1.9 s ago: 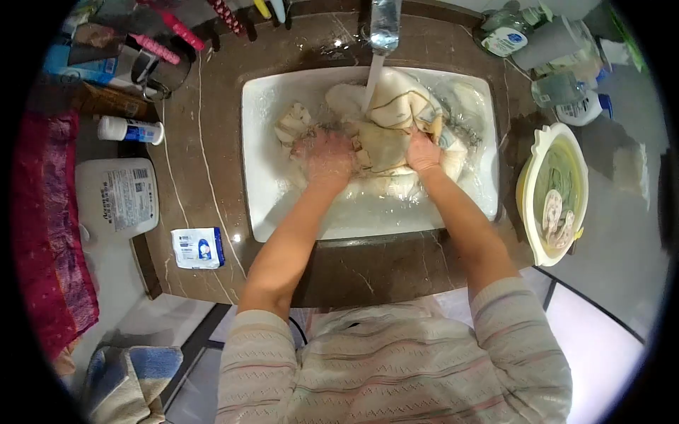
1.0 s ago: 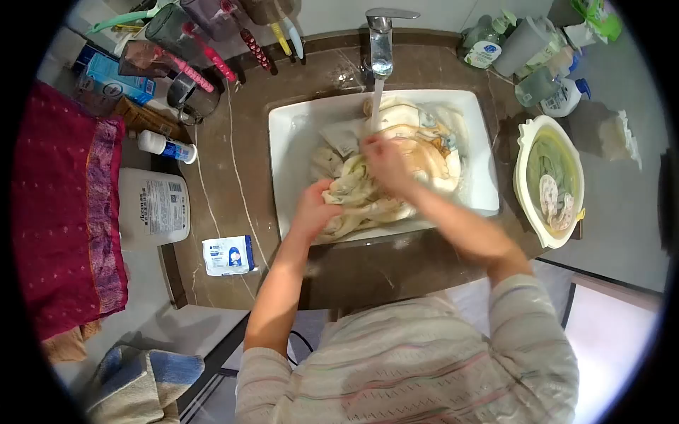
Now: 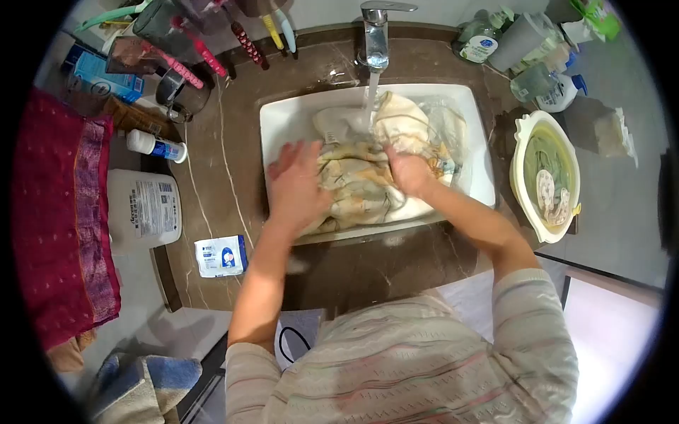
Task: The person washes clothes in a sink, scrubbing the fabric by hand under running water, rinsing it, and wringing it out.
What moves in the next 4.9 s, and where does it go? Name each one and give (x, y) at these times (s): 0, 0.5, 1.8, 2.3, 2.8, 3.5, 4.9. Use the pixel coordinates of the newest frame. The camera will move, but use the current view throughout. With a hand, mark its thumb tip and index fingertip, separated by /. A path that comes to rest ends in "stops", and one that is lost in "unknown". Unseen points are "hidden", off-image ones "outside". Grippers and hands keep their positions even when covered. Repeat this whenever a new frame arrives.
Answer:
cream patterned cloth: (371, 167) (378, 175) (367, 169) (377, 170) (374, 178) (360, 182) (360, 175)
left hand: (321, 186)/(316, 148) (394, 54)/(408, 12) (315, 203)/(313, 183) (385, 142)/(371, 122) (334, 205)/(345, 190) (317, 214)/(329, 196) (261, 175)/(260, 162)
right hand: (400, 167)/(389, 152) (404, 162)/(400, 154) (347, 182)/(330, 168) (381, 193)/(380, 188) (384, 162)/(373, 147) (379, 140)/(371, 125) (432, 149)/(415, 128)

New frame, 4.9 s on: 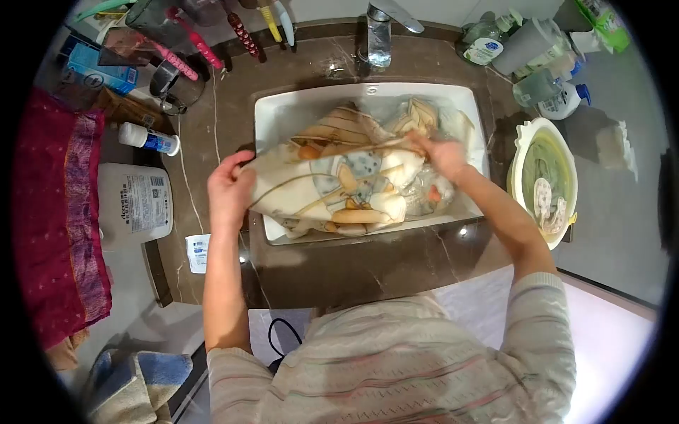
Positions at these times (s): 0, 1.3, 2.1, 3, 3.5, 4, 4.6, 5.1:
cream patterned cloth: (355, 175) (369, 169) (350, 179) (367, 160) (372, 173) (374, 168) (378, 172) (368, 179)
left hand: (253, 172)/(253, 158) (346, 156)/(334, 143) (208, 246)/(205, 232) (355, 114)/(370, 115) (342, 150)/(325, 112) (338, 109)/(354, 113) (346, 126)/(357, 129) (365, 172)/(360, 150)
right hand: (430, 151)/(414, 128) (398, 132)/(391, 131) (356, 131)/(354, 114) (344, 155)/(350, 147) (413, 144)/(423, 117) (346, 158)/(350, 148) (358, 130)/(369, 134) (391, 157)/(398, 141)

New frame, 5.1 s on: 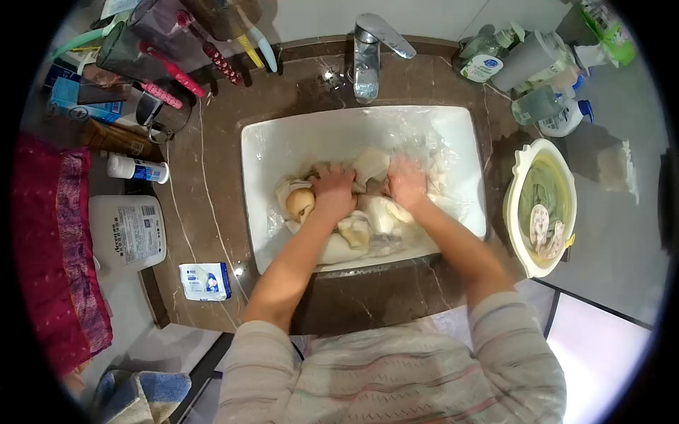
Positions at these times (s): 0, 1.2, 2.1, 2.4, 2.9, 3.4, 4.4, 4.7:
cream patterned cloth: (359, 207) (361, 200) (354, 221) (350, 233) (356, 224) (361, 214) (362, 230) (352, 226)
left hand: (355, 200)/(351, 177) (352, 184)/(345, 155) (263, 200)/(254, 181) (339, 238)/(339, 212) (303, 275)/(317, 258) (371, 255)/(374, 239) (299, 192)/(276, 181) (32, 165)/(35, 150)
right hand: (383, 183)/(390, 166) (383, 175)/(386, 157) (449, 184)/(446, 148) (367, 246)/(354, 212) (403, 226)/(405, 212) (400, 212)/(394, 190) (409, 212)/(407, 189) (487, 132)/(473, 132)

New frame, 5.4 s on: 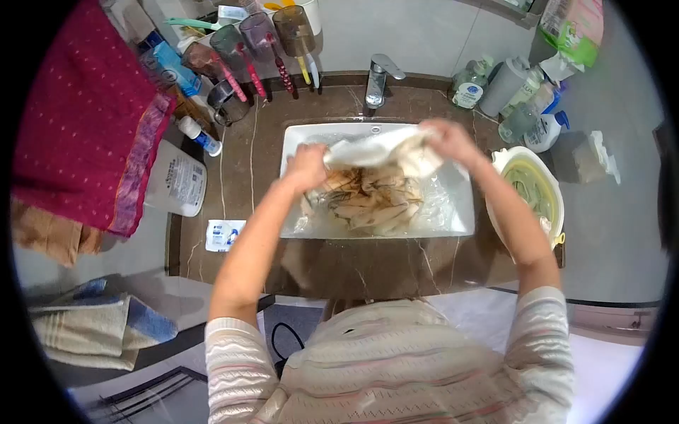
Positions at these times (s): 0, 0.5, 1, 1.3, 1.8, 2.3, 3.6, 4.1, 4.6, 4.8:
cream patterned cloth: (373, 180) (372, 192) (369, 170) (374, 186) (383, 193) (378, 187) (382, 184) (393, 193) (368, 184) (365, 190)
left hand: (327, 170)/(326, 152) (364, 176)/(363, 161) (334, 151)/(348, 157) (341, 157)/(337, 155) (374, 173)/(365, 164) (347, 155)/(355, 158) (350, 156)/(347, 152) (360, 186)/(358, 174) (351, 166)/(355, 151) (350, 174)/(355, 162)
right hand: (424, 140)/(423, 124) (396, 178)/(397, 166) (330, 185)/(333, 171) (384, 170)/(386, 151) (383, 174)/(385, 160) (370, 162)/(375, 144) (395, 156)/(401, 149) (389, 177)/(385, 159) (368, 151)/(365, 136) (379, 162)/(364, 139)

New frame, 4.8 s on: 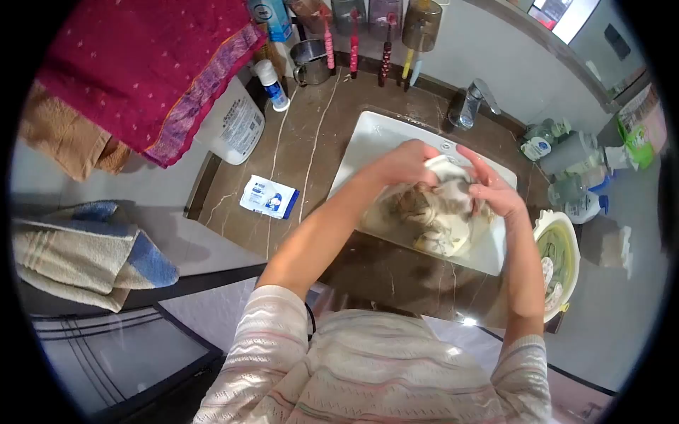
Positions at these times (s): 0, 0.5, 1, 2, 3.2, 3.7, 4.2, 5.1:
cream patterned cloth: (440, 207) (468, 182) (429, 190) (433, 205) (521, 148) (435, 205) (428, 202) (429, 205)
left hand: (432, 186)/(436, 175) (408, 187)/(409, 173) (399, 131)/(406, 130) (437, 166)/(439, 175) outside (408, 194)/(415, 175) (409, 155)/(417, 164) (407, 170)/(399, 165)
right hand: (467, 187)/(456, 158) (560, 104)/(558, 94) (462, 227)/(461, 215) (432, 168)/(436, 171) unknown

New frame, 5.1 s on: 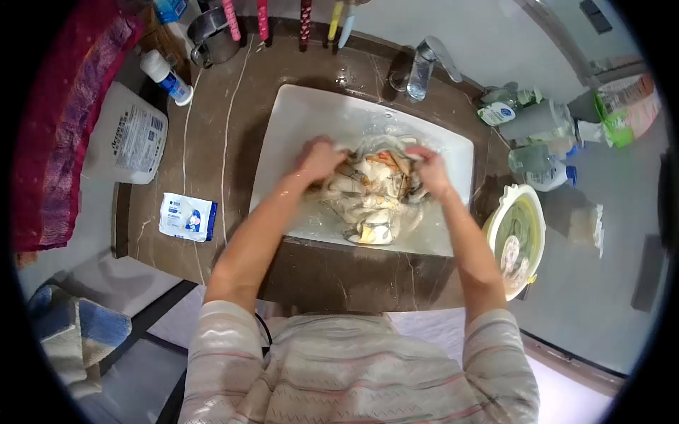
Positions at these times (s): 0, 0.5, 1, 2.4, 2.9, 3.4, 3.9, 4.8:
cream patterned cloth: (373, 189) (490, 206) (488, 152) (351, 197) (356, 188) (363, 189) (368, 194) (382, 188)
left hand: (342, 152)/(331, 144) (565, 150)/(548, 114) unknown
right hand: (418, 163)/(411, 150) (602, 55)/(581, 14) (408, 127)/(394, 108) (376, 202)/(378, 206) (181, 221)/(181, 200) (190, 205)/(185, 197) (392, 172)/(393, 164) (351, 170)/(351, 161)

